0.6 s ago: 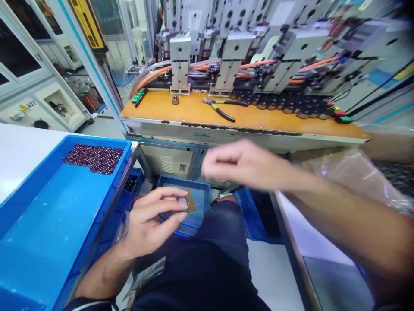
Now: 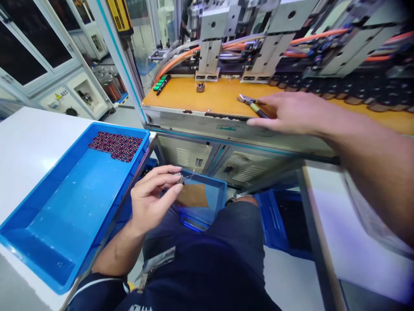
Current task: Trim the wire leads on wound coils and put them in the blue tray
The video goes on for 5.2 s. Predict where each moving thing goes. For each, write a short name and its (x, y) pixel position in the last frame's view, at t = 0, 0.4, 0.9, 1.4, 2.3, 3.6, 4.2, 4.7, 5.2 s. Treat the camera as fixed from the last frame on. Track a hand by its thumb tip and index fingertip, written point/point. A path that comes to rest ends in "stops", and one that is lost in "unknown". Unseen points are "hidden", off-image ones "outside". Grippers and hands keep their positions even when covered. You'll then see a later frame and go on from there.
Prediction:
small wound coil: (179, 179) (189, 177) (193, 181) (193, 183) (194, 191) (157, 208) (100, 165) (104, 156) hidden
wire cutters with green-black handles: (256, 106) (244, 198) (220, 212) (220, 213) (227, 222) (249, 90) (243, 93) stops
left hand: (180, 189)/(182, 179) (189, 187)/(192, 178) (192, 192)/(196, 183) (192, 192)/(198, 184) (192, 204)/(177, 195) (156, 209)/(155, 200) (105, 160)/(104, 160) (111, 153)/(107, 151) (185, 89)/(179, 74)
right hand: (249, 123)/(255, 112) (242, 217)/(231, 188) (228, 243)/(213, 201) (224, 240)/(209, 202) (239, 256)/(223, 210) (248, 104)/(252, 84) unknown

